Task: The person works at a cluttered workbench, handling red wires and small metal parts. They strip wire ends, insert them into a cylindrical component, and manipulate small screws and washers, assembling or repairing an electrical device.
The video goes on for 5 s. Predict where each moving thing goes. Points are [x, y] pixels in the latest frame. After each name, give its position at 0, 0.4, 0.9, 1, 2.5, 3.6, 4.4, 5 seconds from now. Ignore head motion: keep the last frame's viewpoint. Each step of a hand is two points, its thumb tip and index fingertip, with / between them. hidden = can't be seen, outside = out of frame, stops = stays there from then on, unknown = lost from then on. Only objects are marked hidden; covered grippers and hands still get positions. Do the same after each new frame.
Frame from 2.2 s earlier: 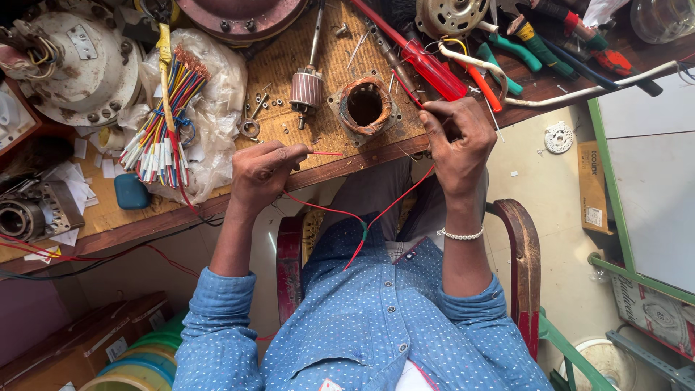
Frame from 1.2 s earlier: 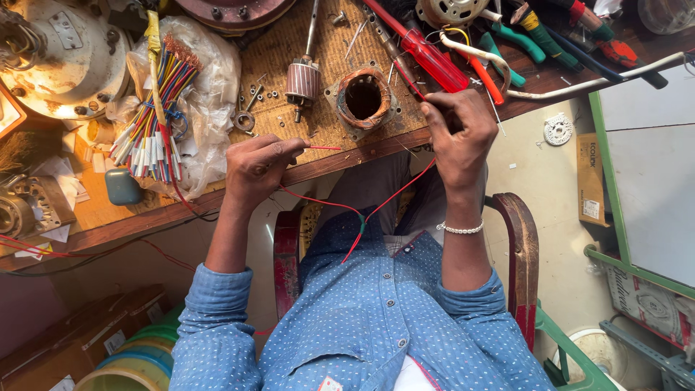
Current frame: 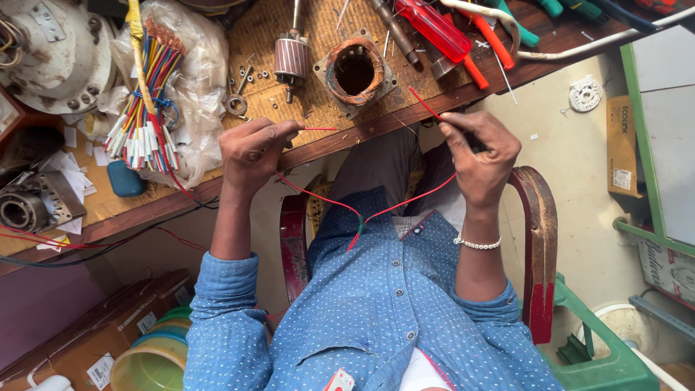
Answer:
red twin test lead wire with green tape: [362, 223] [369, 218] [373, 208] [373, 207] [364, 217] [308, 240] [316, 245] [366, 235]
left hand: [289, 132]/[299, 122] [289, 131]/[300, 121] [292, 132]/[298, 121] [292, 132]/[299, 121] [284, 130]/[293, 119] [300, 137]/[302, 127] [287, 141]/[292, 133] [318, 231]/[335, 218]
right hand: [442, 123]/[446, 115] [438, 88]/[443, 80] [419, 72]/[423, 63] [419, 72]/[424, 64] [516, 125]/[520, 105] [415, 176]/[423, 175] [443, 182]/[449, 180] [493, 154]/[482, 147]

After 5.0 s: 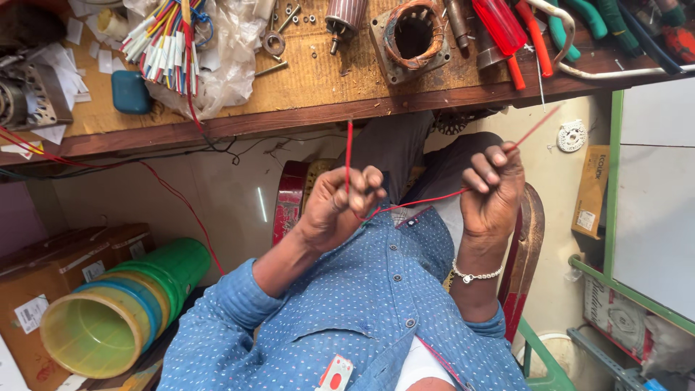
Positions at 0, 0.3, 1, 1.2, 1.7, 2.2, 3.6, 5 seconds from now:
red twin test lead wire with green tape: [382, 211] [379, 203] [401, 217] [405, 220] [426, 220] [450, 208] [414, 191] [382, 175]
left hand: [341, 193]/[360, 184] [338, 172]/[349, 163] [411, 141]/[419, 138] [401, 137]/[410, 135] [393, 133]/[402, 131] [391, 131]/[399, 130] [351, 171]/[364, 156] [321, 81]/[345, 65]
right hand: [520, 157]/[509, 149] [536, 181]/[523, 176] [518, 193]/[526, 188] [522, 196]/[527, 193] [534, 159]/[544, 159] [489, 75]/[500, 67] [549, 86]/[558, 86] [481, 72]/[488, 65]

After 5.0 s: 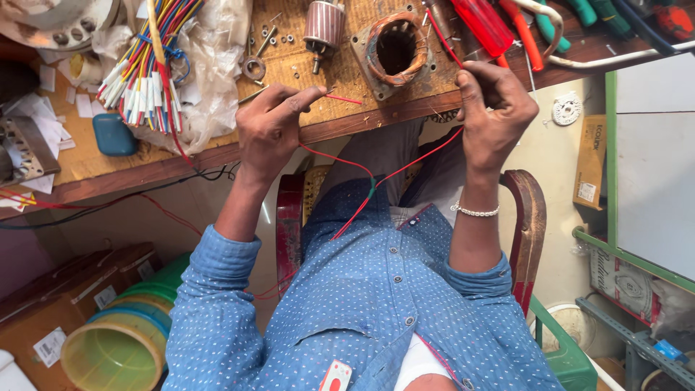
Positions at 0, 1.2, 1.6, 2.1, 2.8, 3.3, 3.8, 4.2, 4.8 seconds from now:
red twin test lead wire with green tape: [372, 189] [374, 192] [372, 198] [364, 209] [363, 210] [357, 215] stops
right hand: [462, 72]/[469, 64] [463, 68]/[470, 61] [487, 98]/[491, 91] [461, 123]/[467, 116] [466, 129]/[471, 122] [462, 140]/[466, 134] [466, 147]/[472, 144] [452, 137]/[456, 132] [460, 137]/[465, 132]

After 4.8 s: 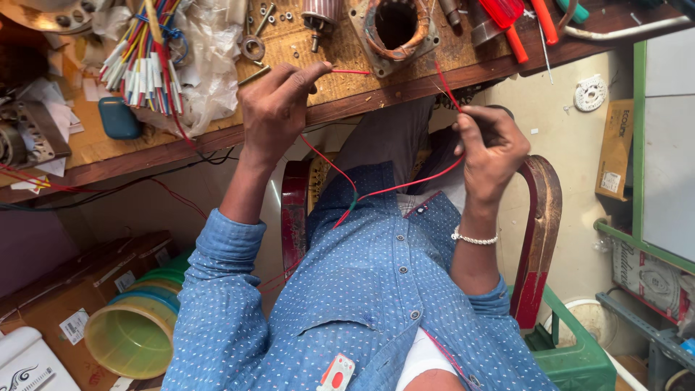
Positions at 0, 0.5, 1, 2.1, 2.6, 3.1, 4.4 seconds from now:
red twin test lead wire with green tape: [355, 201] [364, 198] [316, 184] outside [29, 194] stops
motor stator with copper windings: [395, 26] [395, 26] [395, 26] [395, 26] [395, 26] hidden [418, 22]
left hand: [309, 80]/[325, 62] [293, 159]/[299, 129] [429, 197]/[434, 180] outside [114, 238]/[109, 228] unknown
right hand: [466, 115]/[471, 110] [510, 166]/[535, 127] [437, 182]/[444, 168] [246, 228]/[237, 224] [424, 181]/[418, 182] [537, 200]/[529, 198] [465, 158]/[454, 160]

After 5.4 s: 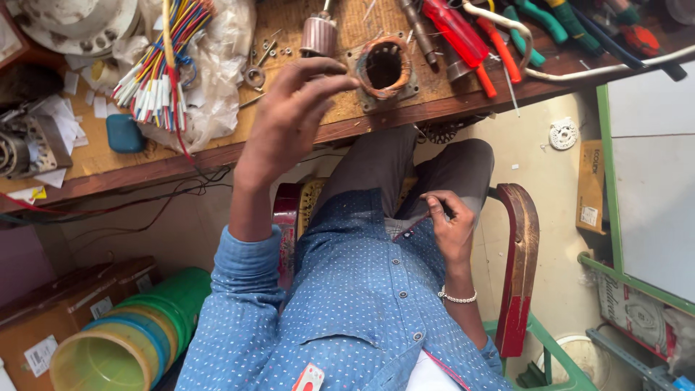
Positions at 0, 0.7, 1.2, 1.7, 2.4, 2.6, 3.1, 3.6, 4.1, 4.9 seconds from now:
motor stator with copper windings: [383, 71] [383, 71] [383, 71] [383, 71] [383, 71] [383, 71] [383, 71] [383, 76] [383, 111] [446, 182]
left hand: [339, 102]/[353, 72] [350, 94]/[356, 76] [374, 102]/[369, 66] [372, 99]/[375, 80] [415, 100]/[441, 13] [431, 89]/[433, 13] [400, 118]/[379, 20] [404, 113]/[386, 19] [326, 95]/[372, 75] [397, 173]/[444, 164]
right hand: [428, 196]/[425, 196] [401, 203]/[397, 203] [398, 200]/[397, 199] [402, 201]/[399, 200] [410, 198]/[407, 197] [412, 198]/[408, 197] [411, 197]/[408, 195] [412, 196]/[409, 194] [418, 204]/[411, 203] [491, 235]/[479, 225]

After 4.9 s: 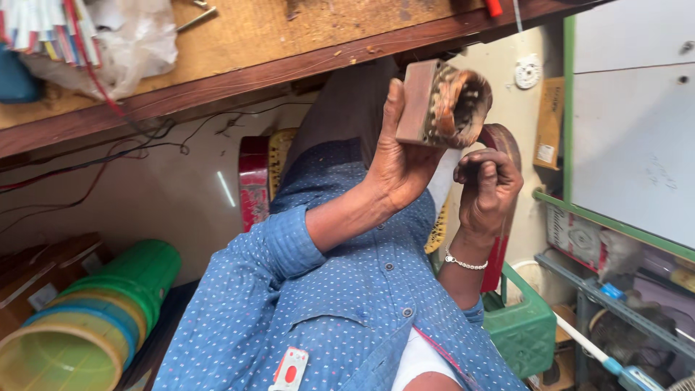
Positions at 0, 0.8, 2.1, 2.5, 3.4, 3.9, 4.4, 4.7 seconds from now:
motor stator with copper windings: [443, 105] [524, 150] outside stops
left hand: [388, 92]/[441, 86] [491, 217]/[507, 94] [446, 193]/[457, 184] [435, 114]/[438, 108] [445, 104]/[445, 102] stops
right hand: [489, 166]/[475, 157] [516, 202]/[570, 118] [537, 204]/[535, 209] [527, 205]/[521, 208] [529, 194]/[523, 196] [539, 183]/[529, 187] [540, 185]/[534, 186] [541, 186]/[534, 184]

